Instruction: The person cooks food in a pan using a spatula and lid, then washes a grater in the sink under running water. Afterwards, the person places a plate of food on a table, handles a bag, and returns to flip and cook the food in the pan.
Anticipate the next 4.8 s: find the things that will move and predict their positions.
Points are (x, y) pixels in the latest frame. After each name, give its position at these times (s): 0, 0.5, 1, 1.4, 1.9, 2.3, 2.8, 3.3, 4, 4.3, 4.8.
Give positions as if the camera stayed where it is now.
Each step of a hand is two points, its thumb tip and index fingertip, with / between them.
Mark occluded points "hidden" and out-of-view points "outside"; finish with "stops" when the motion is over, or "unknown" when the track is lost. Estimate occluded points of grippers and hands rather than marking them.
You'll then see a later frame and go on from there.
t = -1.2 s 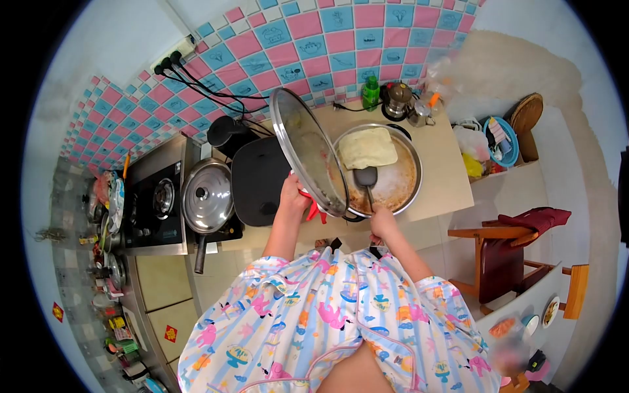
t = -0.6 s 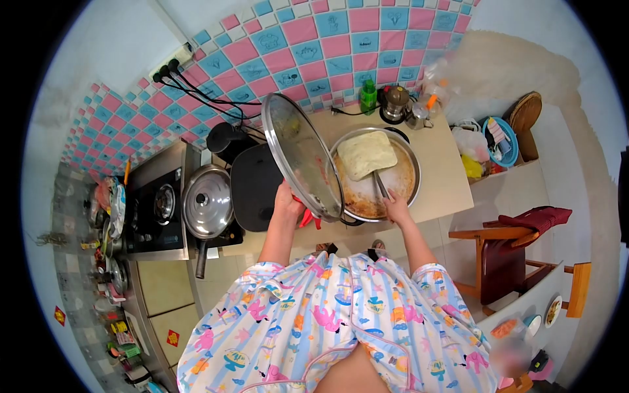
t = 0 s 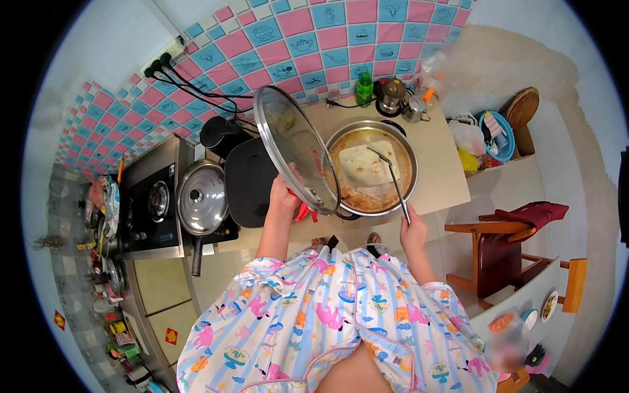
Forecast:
glass lid with red handle: (297, 150) (299, 153) (302, 152) (309, 150) (340, 147) (370, 158) (372, 165) (371, 166) (369, 168) stops
black spatula with metal handle: (391, 170) (375, 166) (356, 185) (384, 195) (406, 191) (452, 183) (455, 171) (438, 152) (424, 160) (398, 179) hidden
left hand: (292, 163)/(287, 171) (293, 168)/(293, 169) (295, 167)/(293, 170) (300, 164)/(301, 166) (326, 157)/(322, 160) (361, 156)/(354, 155) (380, 168)/(371, 169) (377, 167)/(370, 168) (373, 184)/(360, 171) (272, 244)/(261, 233) (184, 329)/(180, 326)
right hand: (405, 218)/(409, 203) (388, 194)/(387, 185) (376, 206)/(372, 198) (401, 221)/(398, 213) (417, 221)/(414, 213) (443, 223)/(443, 214) (443, 210)/(444, 202) (431, 189)/(433, 184) (419, 200)/(423, 191) (348, 221)/(351, 208) (183, 298)/(176, 292)

